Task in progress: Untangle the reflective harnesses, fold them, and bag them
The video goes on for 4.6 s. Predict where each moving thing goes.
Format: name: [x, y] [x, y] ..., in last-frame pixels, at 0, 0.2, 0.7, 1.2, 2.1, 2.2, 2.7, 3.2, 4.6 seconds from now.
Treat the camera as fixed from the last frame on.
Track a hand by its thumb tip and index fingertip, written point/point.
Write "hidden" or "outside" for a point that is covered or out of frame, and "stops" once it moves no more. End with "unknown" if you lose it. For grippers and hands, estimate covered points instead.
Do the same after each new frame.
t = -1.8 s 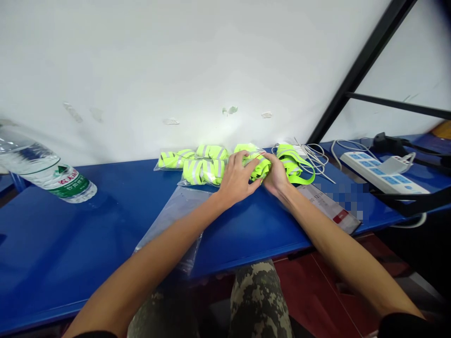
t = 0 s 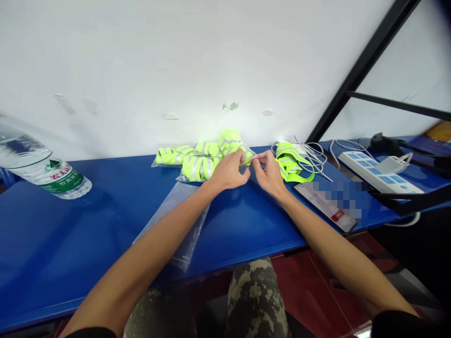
folded neon reflective harness: [233, 145] [236, 144] [243, 155] [240, 158] [241, 173] [240, 175] [241, 174] stops
clear zip bag with red seal: [235, 146] [237, 147] [243, 157] [240, 158] [242, 171] [241, 173] stops
left hand: [245, 168]/[244, 164] [243, 162]/[241, 163] [232, 161]/[234, 162] [236, 159]/[237, 156] [237, 142]/[236, 146] [232, 142]/[231, 148] [225, 144]/[228, 152] [220, 144]/[224, 151] [239, 146]/[238, 149]
right hand: [252, 159]/[253, 158] [255, 159]/[250, 155] [249, 168]/[243, 165] [251, 158]/[245, 159] [251, 143]/[249, 149] [249, 145]/[247, 150] [248, 145]/[247, 151] [248, 145]/[246, 152] [244, 149]/[247, 149]

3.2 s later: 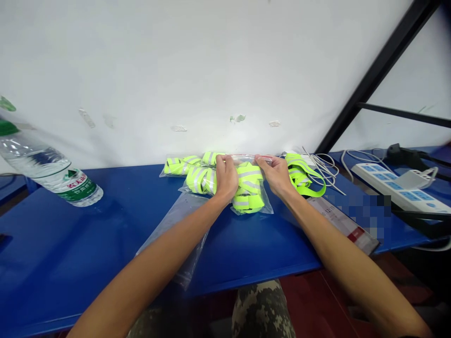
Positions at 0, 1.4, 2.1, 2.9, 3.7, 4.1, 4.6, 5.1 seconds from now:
folded neon reflective harness: [249, 188] [250, 190] [251, 191] [252, 190] [242, 177] [244, 179] [250, 163] [249, 153]
clear zip bag with red seal: [250, 186] [251, 187] [252, 189] [254, 188] [244, 175] [244, 177] [252, 162] [250, 153]
bagged neon reflective harness: [202, 180] [202, 180] [202, 180] [202, 180] [202, 180] [202, 180] [212, 183] [196, 141]
left hand: [227, 155]/[231, 162] [246, 158]/[246, 160] [253, 162]/[249, 162] [249, 158]/[247, 160] [245, 152]/[238, 166] [246, 158]/[242, 170] [227, 195]/[228, 162] [197, 159]/[199, 140]
right hand: [255, 157]/[253, 163] [251, 161]/[254, 161] [251, 164]/[252, 163] [254, 162]/[258, 165] [253, 154]/[250, 159] [244, 163]/[243, 165] [262, 152]/[262, 160] [264, 152]/[266, 153]

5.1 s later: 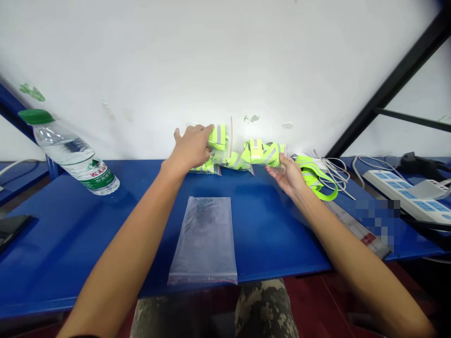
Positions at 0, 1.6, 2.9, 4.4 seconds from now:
folded neon reflective harness: [262, 153] [237, 150] stops
clear zip bag with red seal: [264, 153] [239, 150] stops
bagged neon reflective harness: [213, 138] [200, 151] stops
neon reflective harness with black buckle: [315, 177] [264, 178] [242, 180] [235, 180]
empty clear zip bag: [206, 239] [235, 211] [221, 204] [221, 204]
left hand: [212, 155]/[214, 137] [237, 190]/[239, 174] [239, 184]/[243, 153] [234, 173]/[238, 156]
right hand: [278, 153]/[279, 154] [236, 185]/[224, 181] [259, 164]/[265, 159] [258, 182]/[249, 176]

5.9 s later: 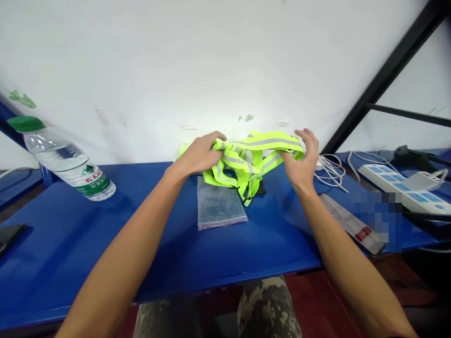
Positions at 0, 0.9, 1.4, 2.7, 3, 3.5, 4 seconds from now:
neon reflective harness with black buckle: [248, 160] [239, 158] [238, 178] [265, 156] [243, 173] [229, 192] [227, 195]
left hand: [219, 154]/[227, 141] [224, 141]/[217, 149] [222, 180]/[224, 155] [214, 145]/[219, 130] [195, 128]/[200, 120] [207, 122]/[211, 117] [195, 117]/[202, 117]
right hand: [282, 151]/[296, 132] [277, 151]/[284, 131] [310, 141]/[315, 140] [303, 94]/[291, 112] [271, 148]/[267, 147] [231, 180]/[221, 166] [218, 169]/[222, 163]

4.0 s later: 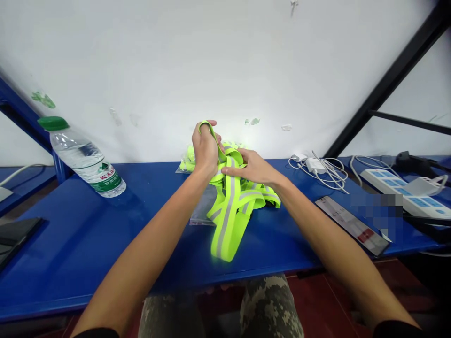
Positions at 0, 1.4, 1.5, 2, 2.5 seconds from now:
neon reflective harness with black buckle: [235, 194] [247, 180] [247, 181] [247, 186] [252, 174]
left hand: [207, 120]/[213, 120] [230, 155]/[233, 137] [228, 155]/[233, 141] [237, 167]/[244, 152] [238, 147]/[236, 147]
right hand: [227, 169]/[230, 164] [251, 156]/[252, 155] [257, 150]/[257, 148] [259, 142]/[259, 137] [330, 87]/[331, 77]

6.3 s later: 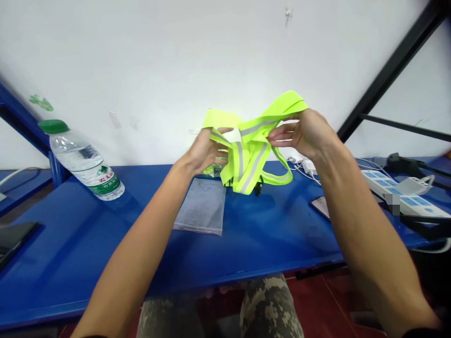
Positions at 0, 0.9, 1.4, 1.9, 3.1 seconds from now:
neon reflective harness with black buckle: [250, 148] [261, 153] [248, 157] [240, 172] [243, 182]
left hand: [225, 121]/[235, 133] [241, 171]/[242, 157] [238, 139]/[240, 140] [237, 141]/[235, 146] [260, 174]/[273, 148]
right hand: [280, 117]/[274, 119] [295, 112]/[299, 106] [249, 157]/[244, 153] unknown

